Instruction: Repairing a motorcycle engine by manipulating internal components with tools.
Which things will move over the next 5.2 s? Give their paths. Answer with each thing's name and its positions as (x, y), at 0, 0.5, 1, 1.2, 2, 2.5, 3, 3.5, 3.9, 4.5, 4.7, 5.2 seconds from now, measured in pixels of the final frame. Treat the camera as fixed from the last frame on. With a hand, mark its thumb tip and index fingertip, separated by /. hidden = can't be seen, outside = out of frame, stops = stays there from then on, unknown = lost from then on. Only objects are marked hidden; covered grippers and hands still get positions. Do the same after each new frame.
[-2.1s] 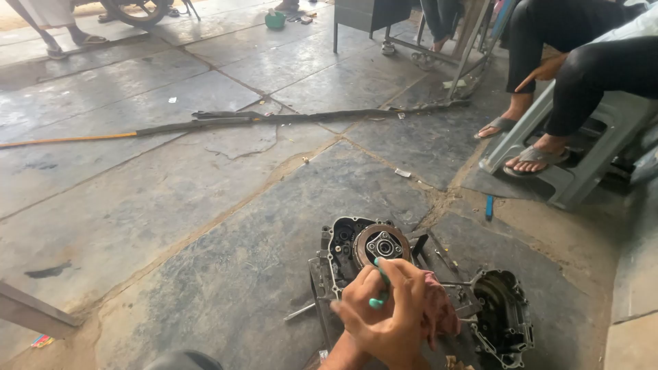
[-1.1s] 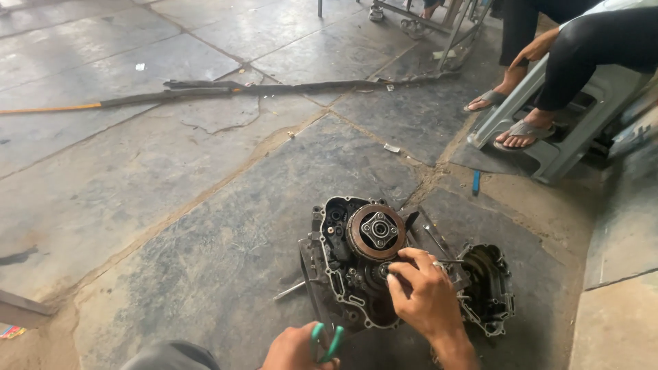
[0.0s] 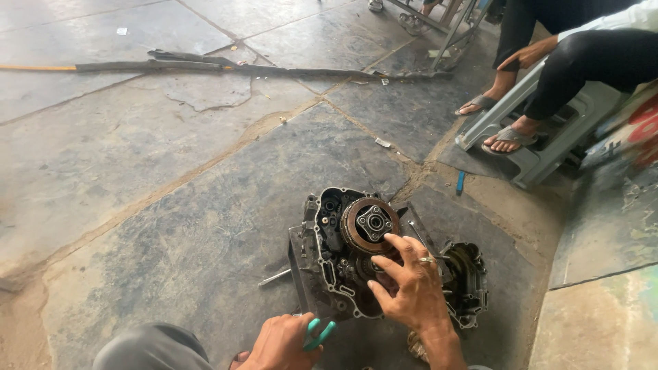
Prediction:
green-handled pliers: (318, 333) (319, 338) (316, 327) (317, 329) (318, 329) (318, 329) (316, 334) (315, 334) (319, 352) outside outside (320, 369)
left hand: (315, 349)/(309, 336) (315, 352)/(309, 339) (310, 329)/(305, 330) (317, 327)/(302, 335) (324, 327)/(302, 335) (311, 329)/(304, 330) (314, 347)/(306, 338) (313, 349)/(307, 338) (306, 353)/(311, 337) (299, 365)/(303, 366) (302, 361)/(304, 364) (303, 358)/(304, 359)
right hand: (370, 286)/(376, 263) (372, 289)/(376, 270) (366, 287)/(369, 270) (372, 288)/(370, 264) (371, 289)/(372, 267) (371, 288)/(372, 266) (370, 290)/(375, 269) (368, 293)/(370, 265) (368, 291)/(371, 263) (370, 276)/(377, 258) (377, 272)/(378, 251) (370, 265)/(385, 252)

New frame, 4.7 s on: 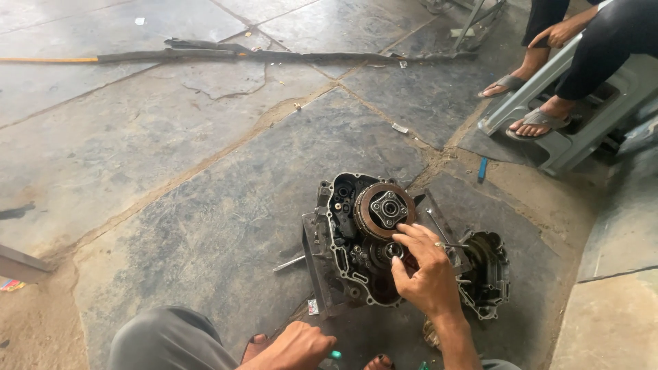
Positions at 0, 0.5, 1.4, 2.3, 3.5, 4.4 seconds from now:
green-handled pliers: (333, 355) (335, 351) (336, 351) (336, 352) outside hidden
short metal socket: (395, 251) (393, 249) (394, 248) (424, 241) outside outside
left hand: (317, 343)/(319, 347) (318, 340)/(319, 341) (316, 341)/(318, 342) (319, 344)/(322, 343) outside (316, 341)/(319, 324)
right hand: (394, 259)/(394, 237) (386, 251)/(402, 239) (383, 256)/(397, 246) (417, 243)/(430, 231) outside outside

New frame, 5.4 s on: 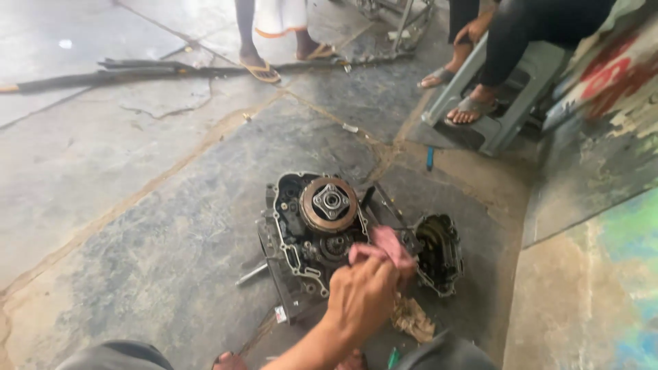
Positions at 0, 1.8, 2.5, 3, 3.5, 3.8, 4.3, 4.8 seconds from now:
red rag: (386, 252) (273, 186) hidden hidden hidden hidden hidden (182, 64)
T-handle socket wrench: hidden hidden (326, 68) (289, 24) (332, 91) (305, 103) (307, 89) (318, 88)
left hand: (393, 278)/(389, 274) (308, 229)/(292, 198) (269, 140)/(264, 132) (277, 114)/(278, 84) (325, 167)/(325, 154) (302, 172)/(305, 157) outside (294, 89)/(300, 50)

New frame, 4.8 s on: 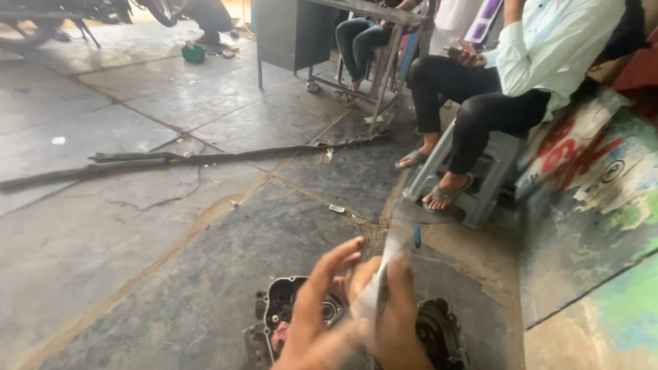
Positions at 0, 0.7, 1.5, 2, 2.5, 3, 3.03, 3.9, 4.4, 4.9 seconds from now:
T-handle socket wrench: (375, 293) (370, 305) (359, 295) (344, 291) (368, 284) (342, 294) (341, 294) (338, 284) (324, 289) (346, 261)
left hand: (354, 298)/(357, 249) (350, 323)/(349, 305) (344, 314)/(346, 298) (334, 316)/(339, 296) (312, 318)/(317, 299) (305, 311)/(305, 298) (305, 311)/(305, 298) (310, 310)/(310, 298) (299, 310)/(300, 305) (310, 312)/(305, 299)
right hand: (401, 266)/(362, 281) (398, 261)/(371, 264) (356, 296)/(362, 278) (343, 301)/(340, 285) (354, 283)/(354, 273) (321, 298)/(322, 280) (321, 298)/(322, 281) (322, 287)/(321, 276) (278, 284)/(332, 231) (342, 261)/(322, 266)

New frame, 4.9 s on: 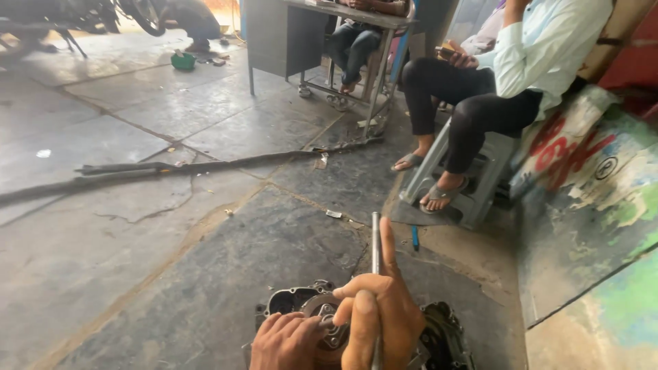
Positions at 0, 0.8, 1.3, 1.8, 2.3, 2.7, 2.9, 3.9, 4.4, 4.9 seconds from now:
T-handle socket wrench: (374, 288) (343, 277) (331, 289) (357, 293) (377, 293) (348, 300) (367, 306) (343, 286) (358, 302) (350, 290)
left hand: (324, 334)/(319, 320) (330, 247)/(354, 210) (327, 233)/(298, 249) (319, 274)/(304, 304) outside/(398, 352) (311, 324)/(311, 290) (336, 344)/(345, 310) (334, 317)/(337, 304) (334, 329)/(334, 320) (338, 320)/(341, 298)
right hand: (372, 288)/(348, 292) (334, 317)/(328, 300) (353, 297)/(337, 321) (372, 263)/(351, 307) (389, 245)/(368, 297) (326, 302)/(347, 273) (370, 341)/(343, 294) (371, 285)/(345, 281) (342, 302)/(339, 294) (345, 287)/(349, 283)

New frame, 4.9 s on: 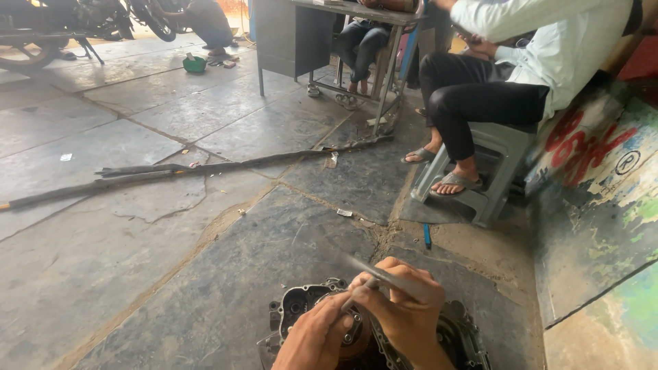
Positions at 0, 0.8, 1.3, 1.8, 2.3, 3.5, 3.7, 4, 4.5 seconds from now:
T-handle socket wrench: (365, 288) (376, 275) (385, 277) (385, 275) (404, 286) (419, 261) (441, 287) (412, 294) (398, 281)
left hand: (353, 318)/(355, 296) (356, 316)/(357, 293) (363, 318)/(367, 300) (364, 318)/(369, 301) (370, 319)/(373, 305) (403, 222)/(385, 249) (445, 309)/(427, 315) (450, 367)/(454, 344) (373, 311)/(380, 299)
right hand: (361, 285)/(365, 281) (374, 290)/(373, 271) (380, 289)/(381, 271) (381, 283)/(382, 264) (449, 261)/(421, 233) (453, 240)/(420, 241) (457, 234)/(422, 280) (440, 290)/(411, 278) (461, 306)/(421, 249)

